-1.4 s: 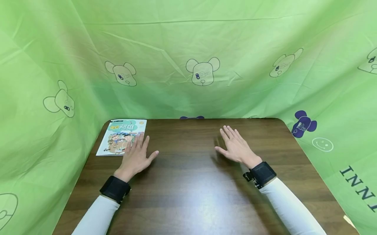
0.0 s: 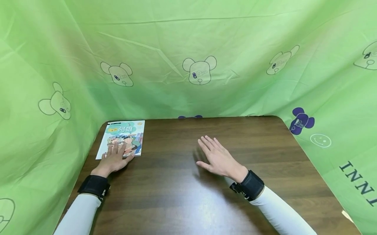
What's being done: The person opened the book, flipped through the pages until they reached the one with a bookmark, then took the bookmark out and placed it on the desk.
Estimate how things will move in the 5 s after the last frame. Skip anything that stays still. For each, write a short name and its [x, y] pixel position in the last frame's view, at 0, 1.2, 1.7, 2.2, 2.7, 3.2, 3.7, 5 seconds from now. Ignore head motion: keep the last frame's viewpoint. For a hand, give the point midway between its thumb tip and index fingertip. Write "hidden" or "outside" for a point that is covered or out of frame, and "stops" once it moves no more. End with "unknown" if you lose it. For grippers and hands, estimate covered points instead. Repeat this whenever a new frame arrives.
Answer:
children's picture book: [121, 139] [144, 148] [162, 153] [175, 158] [183, 160] stops
left hand: [131, 149] [155, 164] [172, 169] [186, 175] [195, 180] [198, 182] [197, 181] [197, 176]
right hand: [202, 152] [196, 159] [195, 162] [194, 169] [200, 175] [204, 177] [204, 174] [205, 172]

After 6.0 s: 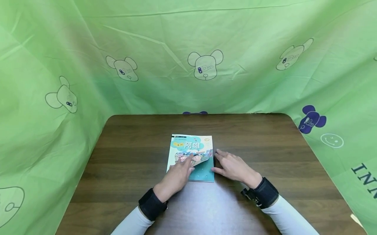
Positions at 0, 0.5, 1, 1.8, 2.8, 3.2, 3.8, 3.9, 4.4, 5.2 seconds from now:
children's picture book: [191, 157] [190, 157] [188, 157] [171, 156] stops
left hand: [197, 163] [189, 153] [177, 145] [165, 163] [173, 170] [174, 170] [179, 170] [179, 170] [178, 168] [175, 167]
right hand: [217, 163] [208, 169] [208, 170] unknown

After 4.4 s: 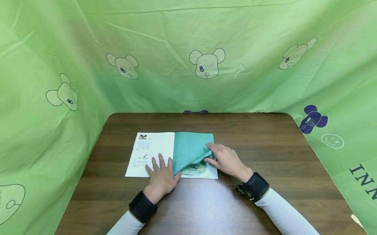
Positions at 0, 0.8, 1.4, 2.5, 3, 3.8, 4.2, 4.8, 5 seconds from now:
left hand: [178, 167] [176, 166] [165, 152] [169, 166] [174, 166] [178, 168] [183, 168] [186, 166] [186, 165]
right hand: [210, 153] [210, 163] [210, 164] [213, 167] [213, 166] [211, 163] [210, 161] [211, 157] [211, 157]

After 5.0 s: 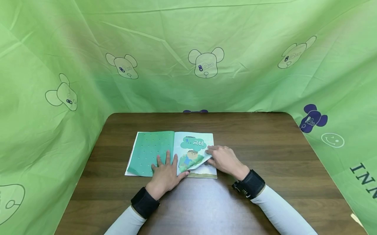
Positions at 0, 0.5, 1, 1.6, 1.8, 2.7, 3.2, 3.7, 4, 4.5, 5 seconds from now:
left hand: [186, 164] [183, 162] [179, 161] [168, 149] [168, 148] [175, 162] [176, 164] [176, 165] [180, 166] [182, 167] [183, 166]
right hand: [210, 156] [214, 145] [210, 164] [210, 164] unknown

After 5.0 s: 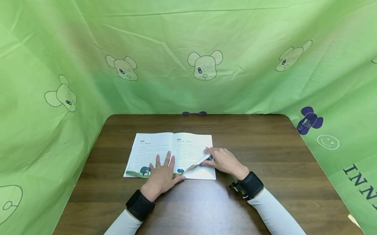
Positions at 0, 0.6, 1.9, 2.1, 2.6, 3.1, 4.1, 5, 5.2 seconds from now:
left hand: [182, 168] [181, 166] [169, 154] [166, 152] [165, 154] [169, 166] [178, 169] unknown

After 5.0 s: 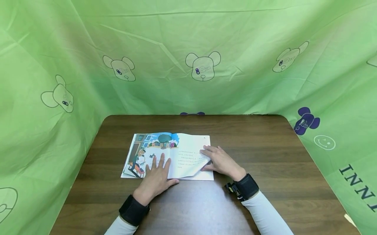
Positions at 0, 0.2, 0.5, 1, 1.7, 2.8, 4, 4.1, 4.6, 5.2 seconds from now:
right hand: [205, 161] [205, 157] [205, 154] [209, 147] [205, 158] [205, 160] [193, 148] [191, 147] [189, 148] [186, 148]

